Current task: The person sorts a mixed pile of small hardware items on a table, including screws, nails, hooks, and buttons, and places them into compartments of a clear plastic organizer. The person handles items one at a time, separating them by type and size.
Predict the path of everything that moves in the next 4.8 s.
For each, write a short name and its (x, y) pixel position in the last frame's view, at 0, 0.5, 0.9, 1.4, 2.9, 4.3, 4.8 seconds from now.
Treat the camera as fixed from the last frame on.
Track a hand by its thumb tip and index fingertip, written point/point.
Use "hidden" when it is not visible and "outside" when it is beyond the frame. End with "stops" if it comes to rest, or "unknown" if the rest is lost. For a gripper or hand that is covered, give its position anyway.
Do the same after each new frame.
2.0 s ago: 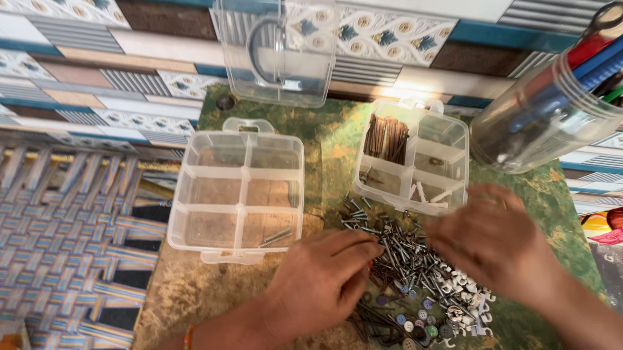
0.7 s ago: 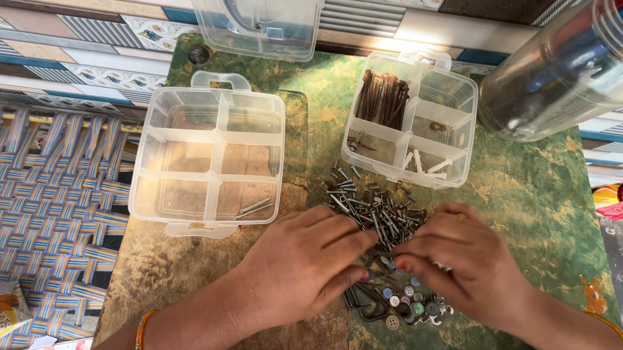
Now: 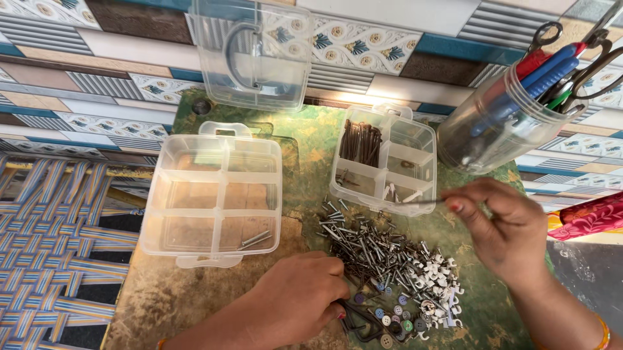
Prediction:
clear six-compartment organizer tray, nearly empty: (214, 197) (214, 197) (214, 197) (214, 197) (214, 197) (218, 194) (231, 181)
clear organizer tray with rusty nails and white plugs: (386, 161) (386, 161) (386, 161) (386, 161) (386, 161) (380, 155) (370, 167)
long rusty nail: (419, 202) (373, 125) (355, 143) hidden hidden hidden hidden
left hand: (341, 319)/(334, 306) (341, 315)/(334, 309) (334, 313)/(330, 306) (327, 316)/(335, 303) (358, 297)/(351, 281) (271, 262)/(267, 206) (279, 246)/(283, 188)
right hand: (451, 202)/(447, 199) (375, 129)/(385, 126) (356, 146)/(360, 140) (400, 224)/(399, 216) (396, 121)/(392, 106) (371, 138)/(379, 108) (356, 153)/(361, 127)

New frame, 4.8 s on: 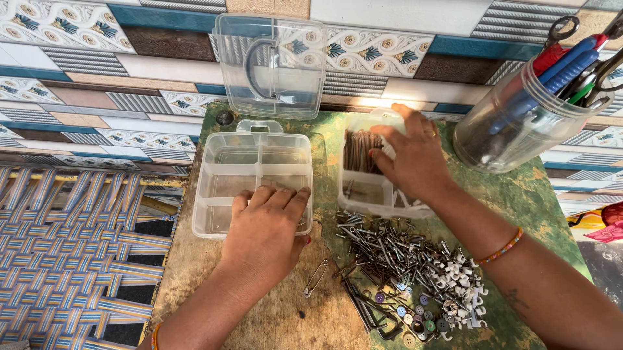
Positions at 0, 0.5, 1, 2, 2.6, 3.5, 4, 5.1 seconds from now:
clear six-compartment organizer tray, nearly empty: (255, 184) (261, 182) (255, 183) (284, 177) (289, 171) (288, 171) (321, 172) (319, 172)
clear organizer tray with rusty nails and white plugs: (387, 165) (385, 161) (371, 167) (405, 198) (399, 172) (413, 183) (417, 183) (425, 180)
left hand: (302, 243)/(304, 187) (305, 244)/(310, 188) (304, 239)/(304, 182) (324, 239)/(329, 195) (332, 229)/(335, 188) (318, 223)/(327, 182) (353, 224)/(357, 185) (349, 289)/(349, 273)
right hand: (373, 153)/(377, 128) (378, 147)/(384, 121) (359, 156)/(361, 131) (395, 183)/(399, 161) (396, 158)/(397, 134) (406, 168)/(407, 146) (406, 166)/(410, 141) (396, 222)/(390, 204)

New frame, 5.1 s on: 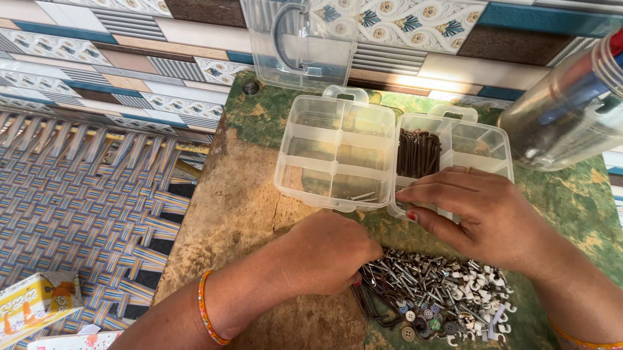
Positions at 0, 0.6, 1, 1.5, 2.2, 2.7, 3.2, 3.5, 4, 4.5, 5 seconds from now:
silver safety pin: hidden (408, 238) (422, 232) (420, 231) (417, 229) (420, 235) (423, 251) (423, 249) (426, 253) (422, 238) (417, 233)
left hand: (354, 280)/(356, 264) (401, 248)/(395, 239) (400, 243)/(410, 227) (400, 253)/(406, 240) (385, 244)/(378, 238) (394, 247)/(383, 241) (379, 247)/(382, 241) (390, 250)/(387, 245) (395, 255)/(382, 249) (396, 238)/(382, 232) (401, 246)/(391, 240)
right hand: (413, 218)/(408, 199) (438, 235)/(428, 212) (453, 241)/(451, 228) (487, 244)/(489, 232) (452, 235)/(443, 220) (436, 260)/(424, 228) (438, 277)/(419, 240) (442, 277)/(429, 247) (448, 262)/(445, 249) (437, 275)/(451, 260) (434, 252)/(416, 213)

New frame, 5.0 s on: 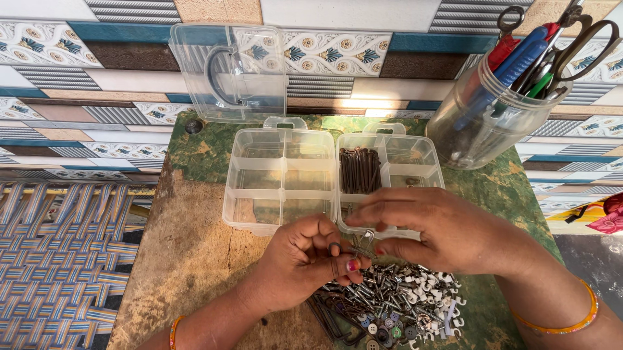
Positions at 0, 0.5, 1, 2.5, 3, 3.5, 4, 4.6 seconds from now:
silver safety pin: (362, 241) (365, 242) (370, 246) (354, 224) (358, 229) (363, 234) (352, 220) (348, 209)
left hand: (350, 257)/(340, 252) (351, 260)/(342, 256) (347, 260)/(336, 260) (337, 240)/(324, 243) (334, 246)/(326, 243) (344, 244)/(324, 244) (334, 235)/(320, 236) (329, 226)/(317, 226)
right hand: (375, 257)/(352, 223) (392, 247)/(385, 238) (405, 246)/(393, 240) (384, 249)/(379, 244) (385, 236)/(375, 227) (394, 241)/(395, 239) (405, 272)/(406, 272) (380, 206)/(367, 191)

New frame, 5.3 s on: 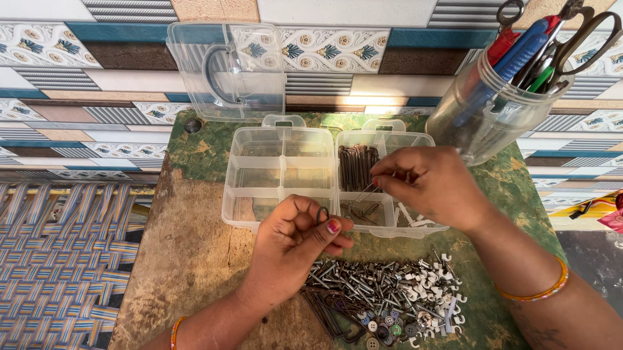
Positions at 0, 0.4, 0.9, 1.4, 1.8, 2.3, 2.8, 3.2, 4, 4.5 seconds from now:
silver safety pin: (368, 192) (360, 212) (363, 213) (366, 214) stops
small shiny metal fitting: hidden hidden hidden hidden (394, 184) (422, 155) (421, 169) (417, 185) (409, 189) (404, 191)
left hand: (330, 224)/(327, 219) (320, 219)/(322, 212) (313, 218)/(315, 214) (315, 219)/(318, 212) (323, 235)/(323, 226) (346, 266)/(337, 259) stops
right hand: (378, 180)/(377, 171) (366, 207)/(365, 200) (365, 224)/(351, 226) (365, 222)/(358, 219) (399, 189)/(390, 175) (430, 165)/(415, 148) (430, 176)/(415, 158) (422, 179)/(414, 169) (410, 186)/(412, 187) (399, 186)/(397, 181)

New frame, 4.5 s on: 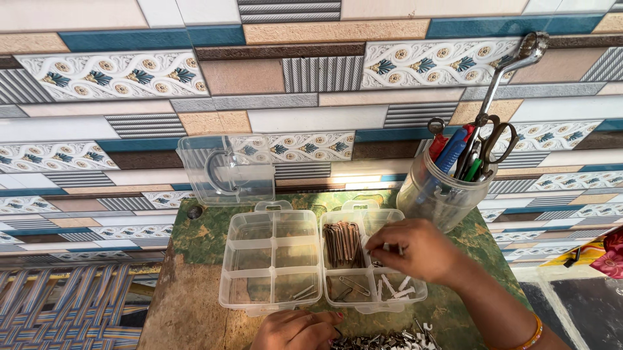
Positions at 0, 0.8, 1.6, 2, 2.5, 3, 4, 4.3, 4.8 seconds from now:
large silver safety pin: hidden hidden hidden hidden hidden (273, 344) (313, 295) (346, 277) (339, 284)
dull metal safety pin: hidden (324, 317) (352, 256) (343, 284) hidden hidden hidden hidden hidden
left hand: (330, 338)/(325, 332) (327, 322)/(325, 308) (323, 318)/(317, 287) (324, 327)/(325, 314) outside outside outside/(285, 338) outside outside
right hand: (373, 256)/(371, 251) (340, 330)/(326, 300) (369, 252)/(366, 246) (356, 290)/(352, 278) (322, 335)/(324, 325) outside (338, 298)/(337, 288) (352, 272)/(351, 265) (350, 286)/(349, 282)

